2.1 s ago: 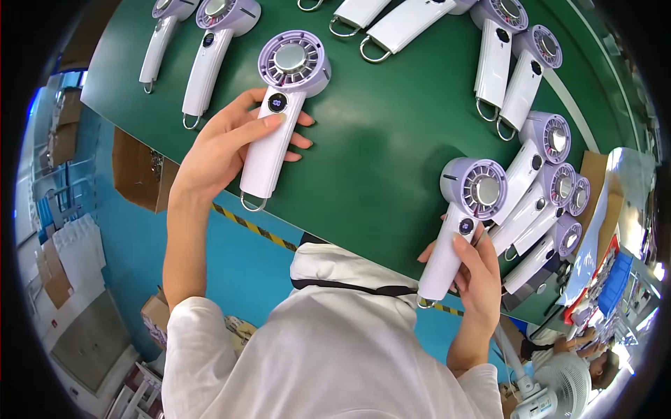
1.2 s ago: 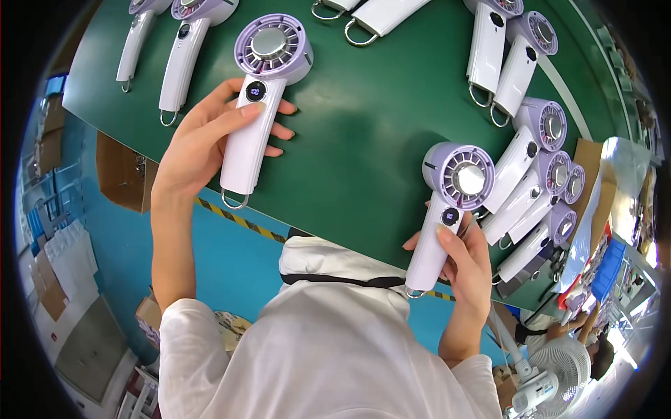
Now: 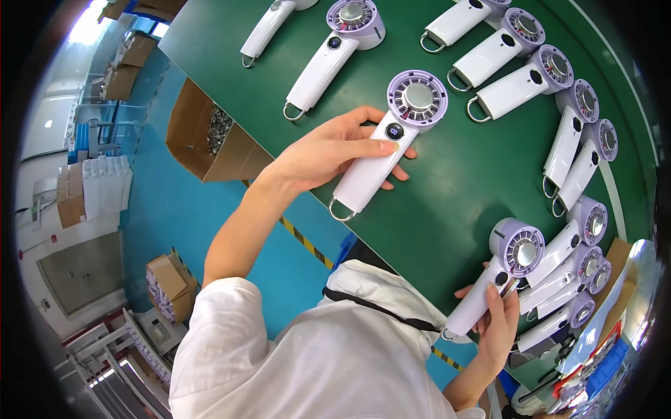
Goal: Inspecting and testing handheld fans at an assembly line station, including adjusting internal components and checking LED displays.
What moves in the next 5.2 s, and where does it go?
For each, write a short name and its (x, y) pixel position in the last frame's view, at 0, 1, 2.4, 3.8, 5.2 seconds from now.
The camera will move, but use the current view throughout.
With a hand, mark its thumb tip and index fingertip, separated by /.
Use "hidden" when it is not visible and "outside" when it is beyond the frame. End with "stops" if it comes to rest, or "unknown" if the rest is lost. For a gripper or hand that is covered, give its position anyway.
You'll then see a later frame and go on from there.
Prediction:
white and lilac handheld fan: (388, 141) (389, 140) (354, 56) stops
white and lilac handheld fan: (493, 281) (492, 280) (474, 254) (479, 181) (498, 227)
metal tweezers: (510, 286) (508, 286) (492, 279) (509, 309) (533, 287)
left hand: (394, 143)/(399, 128) (395, 142)/(400, 127) (500, 227)/(522, 173) (539, 105)/(556, 128) (541, 137)/(564, 171)
right hand: (492, 284)/(489, 264) (492, 283)/(488, 263) (464, 264)/(476, 240) (486, 296)/(516, 275) (511, 259)/(532, 251)

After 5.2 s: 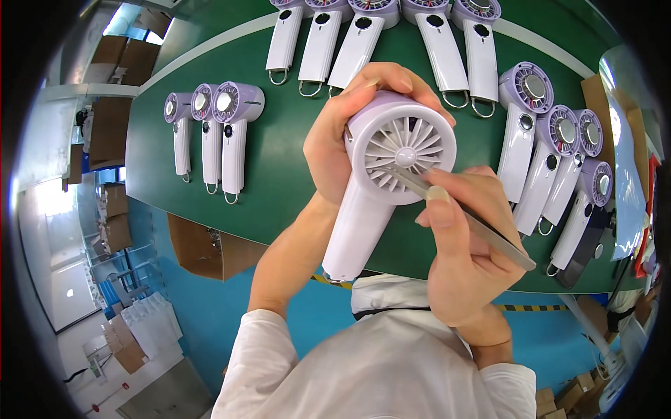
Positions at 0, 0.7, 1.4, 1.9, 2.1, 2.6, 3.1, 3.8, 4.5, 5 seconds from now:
white and lilac handheld fan: (375, 189) (386, 187) (364, 179) (374, 181) (375, 183) (376, 185) (371, 186) (365, 177) (362, 179) (372, 185)
metal tweezers: (461, 216) (458, 239) (511, 206) (490, 211) (477, 202) (456, 222) (450, 227) (482, 227) (479, 216) (464, 208)
left hand: (351, 84)/(400, 84) (363, 92)/(410, 87) (359, 79)/(401, 77) (375, 81)/(419, 87) (384, 83)/(424, 91) (384, 86)/(413, 84) (370, 92)/(400, 75) (365, 80)/(403, 61) (374, 86)/(424, 72) (395, 92)/(440, 85)
right hand: (410, 207)/(425, 183) (410, 203)/(427, 186) (511, 212)/(503, 171) (446, 192)/(458, 173) (431, 186)/(446, 164) (410, 181)/(422, 158) (424, 181)/(423, 163) (449, 185)/(451, 165) (451, 199)/(462, 166) (429, 187)/(440, 160)

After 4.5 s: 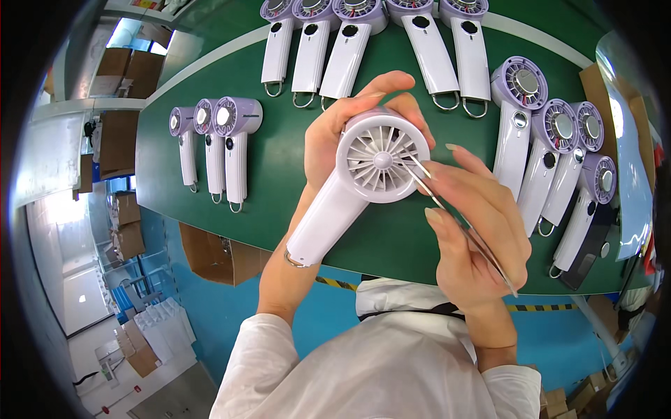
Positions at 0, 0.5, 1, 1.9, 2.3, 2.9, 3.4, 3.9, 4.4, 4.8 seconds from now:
white and lilac handheld fan: (351, 189) (361, 194) (363, 192) (365, 192) (356, 187) (364, 193) (365, 195) (364, 194) (370, 197) (371, 199)
metal tweezers: (461, 223) (446, 216) (438, 215) (443, 213) (476, 215) (463, 201) (476, 203) (505, 213) (473, 215) (478, 212)
left hand: (358, 96)/(407, 78) (379, 101)/(426, 89) (368, 97)/(411, 83) (353, 101)/(397, 80) (340, 93)/(383, 70) (352, 99)/(394, 78) (370, 104)/(404, 83) (372, 100)/(415, 85) (379, 103)/(420, 87) (389, 105)/(431, 94)
right hand: (433, 207)/(442, 173) (412, 195)/(418, 169) (405, 185)/(410, 162) (401, 184)/(406, 165) (447, 209)/(448, 169) (421, 174)/(431, 154) (440, 174)/(438, 163) (483, 196)/(477, 155) (447, 183)/(445, 162) (451, 182)/(449, 162)

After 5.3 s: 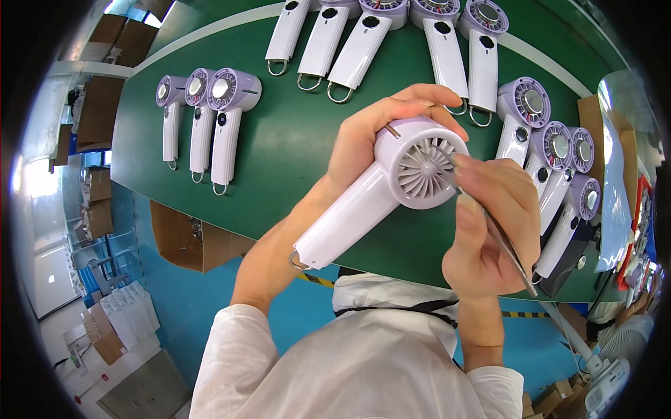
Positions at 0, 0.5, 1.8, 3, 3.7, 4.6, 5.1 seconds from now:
white and lilac handheld fan: (377, 192) (380, 193) (371, 188) (358, 178) stops
metal tweezers: (490, 223) (482, 225) (467, 226) (507, 213) (469, 224) (464, 220) (464, 221)
left hand: (410, 99)/(449, 96) (411, 100)/(444, 95) (406, 95)/(438, 93) (374, 81)/(424, 64) (371, 80)/(419, 67) (375, 79)/(421, 73) (377, 82)/(422, 77)
right hand: (455, 195)/(469, 173) (446, 187)/(455, 170) (435, 183)/(442, 171) (511, 233)/(489, 167) (429, 203)/(439, 187) (422, 191)/(433, 178) (423, 192)/(433, 179)

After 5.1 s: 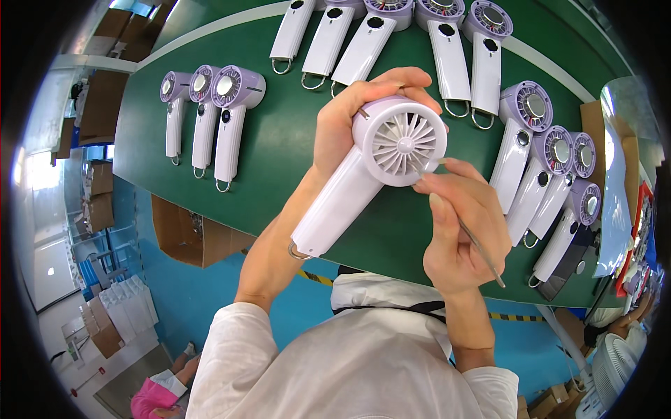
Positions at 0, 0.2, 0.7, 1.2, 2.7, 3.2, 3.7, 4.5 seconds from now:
white and lilac handheld fan: (362, 176) (356, 175) (359, 178) (364, 180) (366, 183) (366, 185) (369, 185) (375, 191)
metal tweezers: (461, 222) (465, 241) (484, 219) (477, 213) (459, 220) (464, 224) (463, 223) (465, 217)
left hand: (378, 83)/(423, 79) (369, 80)/(419, 67) (376, 81)/(426, 68) (387, 85)/(434, 75) (402, 88)/(450, 89) (404, 92)/(453, 93) (408, 95)/(456, 97) (399, 95)/(435, 82)
right hand: (422, 193)/(432, 180) (421, 216)/(437, 196) (433, 202)/(462, 169) (445, 192)/(454, 155) (413, 205)/(426, 179) (415, 214)/(432, 187) (414, 200)/(431, 173) (417, 181)/(430, 164)

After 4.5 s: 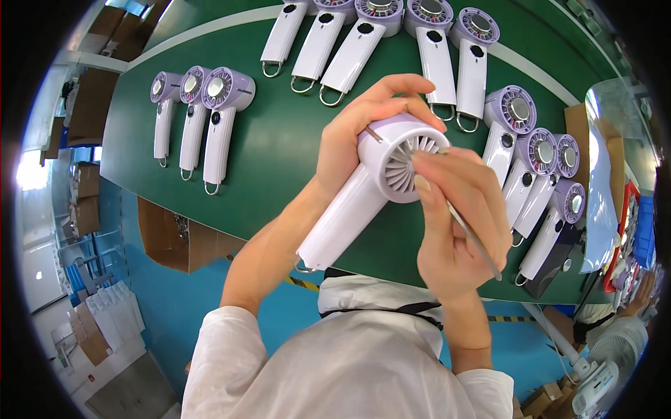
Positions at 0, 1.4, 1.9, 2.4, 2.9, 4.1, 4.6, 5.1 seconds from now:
white and lilac handheld fan: (367, 192) (364, 182) (370, 187) (370, 188) (372, 190) (371, 187) (360, 177) (365, 187)
metal tweezers: (456, 216) (467, 208) (460, 203) (449, 202) (444, 209) (446, 199) (479, 195) (460, 209)
left hand: (393, 100)/(427, 88) (373, 91)/(413, 77) (376, 94)/(413, 78) (373, 95)/(411, 78) (375, 98)/(414, 83) (382, 97)/(411, 85) (357, 84)/(393, 69) (369, 97)/(409, 79)
right hand: (409, 182)/(423, 165) (438, 190)/(456, 163) (436, 180)/(451, 158) (423, 176)/(444, 157) (415, 185)/(442, 165) (414, 177)/(438, 158) (445, 187)/(469, 161) (411, 189)/(440, 164)

